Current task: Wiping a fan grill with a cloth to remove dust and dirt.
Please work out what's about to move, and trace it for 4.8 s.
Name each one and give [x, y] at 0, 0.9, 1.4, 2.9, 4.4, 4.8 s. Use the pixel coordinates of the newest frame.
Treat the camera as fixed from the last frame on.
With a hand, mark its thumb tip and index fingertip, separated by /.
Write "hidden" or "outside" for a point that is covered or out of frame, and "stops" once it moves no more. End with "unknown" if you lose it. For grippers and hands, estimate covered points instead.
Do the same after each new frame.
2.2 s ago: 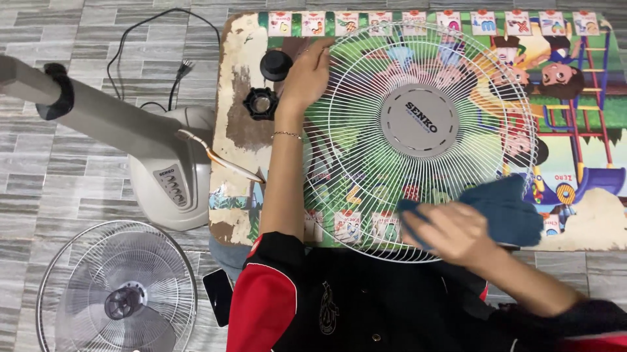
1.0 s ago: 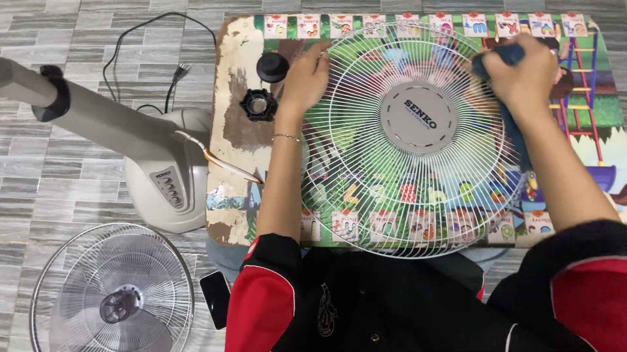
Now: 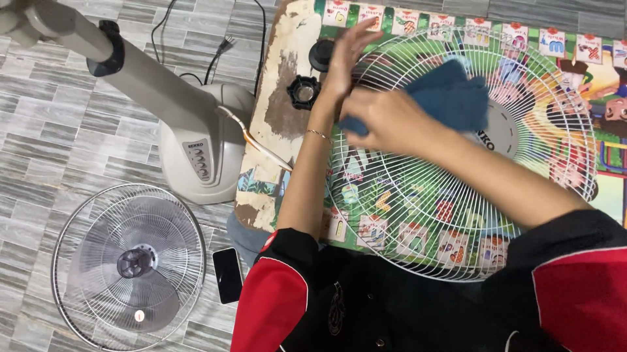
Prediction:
blue cleaning cloth: [441, 98] [540, 223] [582, 119] [585, 171] [478, 129] [563, 177]
white Senko front fan grill: [468, 145] [466, 136] [465, 140] [466, 139] [474, 133] [472, 134]
left hand: [349, 34]/[376, 18] [392, 59]/[392, 37] [394, 61]/[394, 40] [395, 61]/[394, 40] [379, 39]/[387, 35] [380, 39]/[387, 35]
right hand: [353, 128]/[347, 110] [494, 250]/[502, 244] [565, 108]/[588, 99] [567, 160]/[588, 155] [395, 170]/[400, 160] [494, 215]/[495, 201]

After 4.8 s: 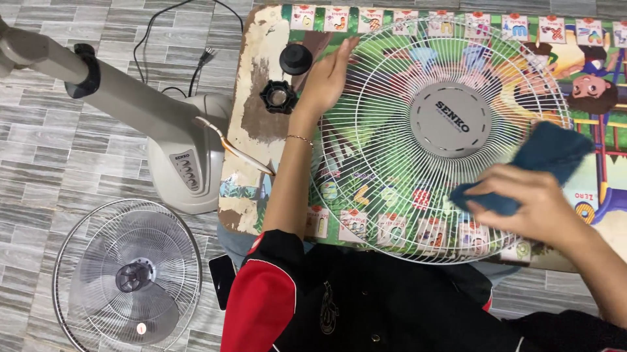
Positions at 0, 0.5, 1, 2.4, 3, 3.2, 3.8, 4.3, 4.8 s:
blue cleaning cloth: [537, 164] [578, 115] [524, 56] [561, 81] [555, 85] [552, 87] [551, 87] [552, 89] [544, 82]
white Senko front fan grill: [446, 129] [446, 132] [430, 147] [453, 136] [453, 136] [453, 135] [452, 137] [454, 136] [445, 138]
left hand: [345, 44]/[355, 39] [353, 50]/[354, 41] [438, 72]/[438, 47] [468, 113]/[475, 81] [468, 115]/[478, 82] [468, 115]/[478, 82] [471, 112]/[475, 84] [470, 109]/[476, 83] [470, 113]/[478, 78]
right hand: [475, 207]/[475, 193] [582, 98]/[586, 94] [512, 54]/[526, 41] [545, 60]/[542, 53] [547, 61]/[544, 56] [545, 64]/[540, 56] [554, 67]/[538, 58] stops

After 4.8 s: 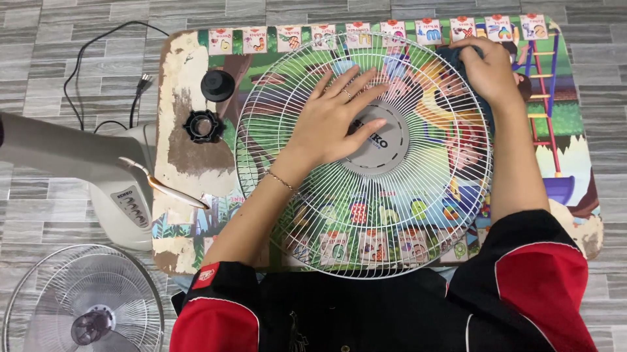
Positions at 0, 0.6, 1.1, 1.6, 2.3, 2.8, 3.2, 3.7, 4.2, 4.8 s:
blue cleaning cloth: [462, 68] [481, 99] [493, 156] [484, 211] [442, 255] [443, 250] [472, 240] [459, 229] [422, 240] [392, 249]
white Senko front fan grill: [368, 148] [363, 148] [361, 151] [358, 149] [359, 150] [363, 144] [380, 116] [382, 113] [382, 119] [397, 124]
left hand: [384, 121]/[386, 85] [379, 120]/[381, 88] [377, 120]/[378, 91] [373, 118]/[375, 90] [372, 117]/[374, 90] [375, 110]/[376, 86] [399, 114]/[388, 76] [404, 138]/[396, 73] [406, 140]/[390, 84] [411, 148]/[393, 102]
right hand: [467, 53]/[454, 47] [489, 76]/[481, 69] [504, 137]/[499, 128] [486, 201]/[487, 190] [441, 255]/[449, 248] [440, 247]/[456, 238] [482, 189]/[497, 174] [470, 203]/[477, 200] [403, 237]/[407, 230] [319, 241]/[316, 238]

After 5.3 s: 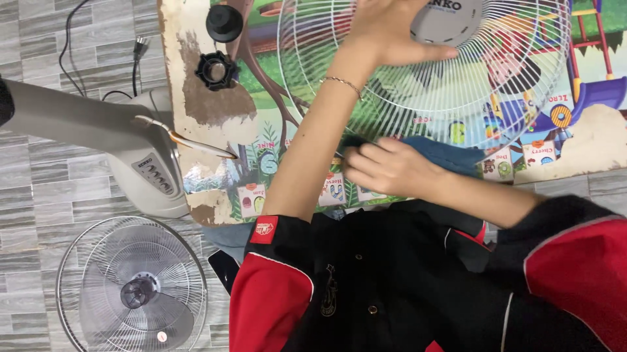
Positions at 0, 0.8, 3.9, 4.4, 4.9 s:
blue cleaning cloth: [431, 154] [433, 123] [390, 190] [313, 184] [282, 116]
white Senko front fan grill: [433, 27] [432, 24] [422, 49] [415, 49] [407, 49]
left hand: [454, 58]/outside [452, 43]/outside [386, 194]/[390, 167] [302, 144]/[296, 112] [268, 47]/[264, 19]
right hand: [354, 162]/[353, 164] [414, 116]/[420, 101] outside unknown

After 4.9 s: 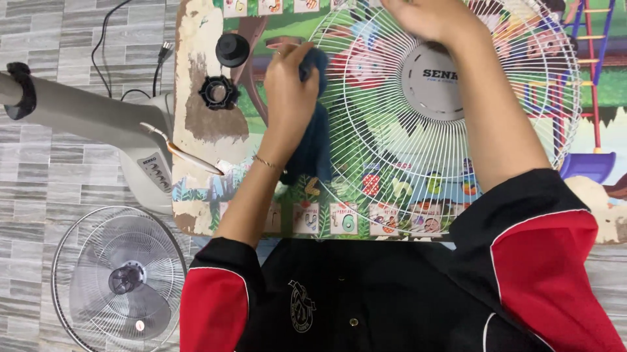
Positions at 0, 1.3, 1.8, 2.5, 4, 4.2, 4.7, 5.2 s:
blue cleaning cloth: [313, 132] [337, 102] [349, 40] [344, 8] [380, 88] [349, 82] [346, 73] [379, 65]
white Senko front fan grill: [438, 90] [454, 72] [451, 85] [444, 87] [444, 101] [440, 90] [422, 97] [398, 118]
left hand: [313, 70]/[314, 45] [345, 31]/[346, 14] outside outside [405, 43]/outside [366, 35]/outside [363, 14]/outside [399, 5]/outside

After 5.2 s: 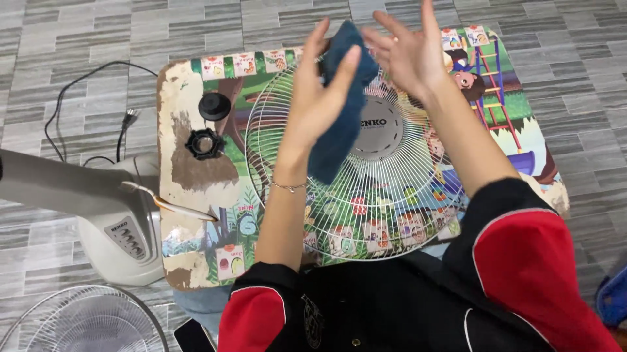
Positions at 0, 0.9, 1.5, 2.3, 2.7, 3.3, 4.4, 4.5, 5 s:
blue cleaning cloth: [345, 103] [407, 90] [414, 56] [410, 51] [457, 85] [480, 164] [312, 157] [310, 118] [347, 54]
left hand: [355, 58]/[330, 19] [355, 108]/[322, 79] [357, 106]/[324, 80] [359, 104]/[326, 78] [358, 106]/[324, 79] [358, 104]/[323, 77] [230, 108]/[229, 98] [224, 113]/[222, 103] [242, 122]/[242, 109]
right hand: [432, 5]/[372, 14] [386, 79]/[393, 49] [334, 56]/[329, 28] [400, 52]/[405, 55] [452, 95]/[453, 82] [469, 177]/[475, 160] [311, 171]/[279, 159] [313, 136]/[281, 122] [349, 63]/[366, 18]

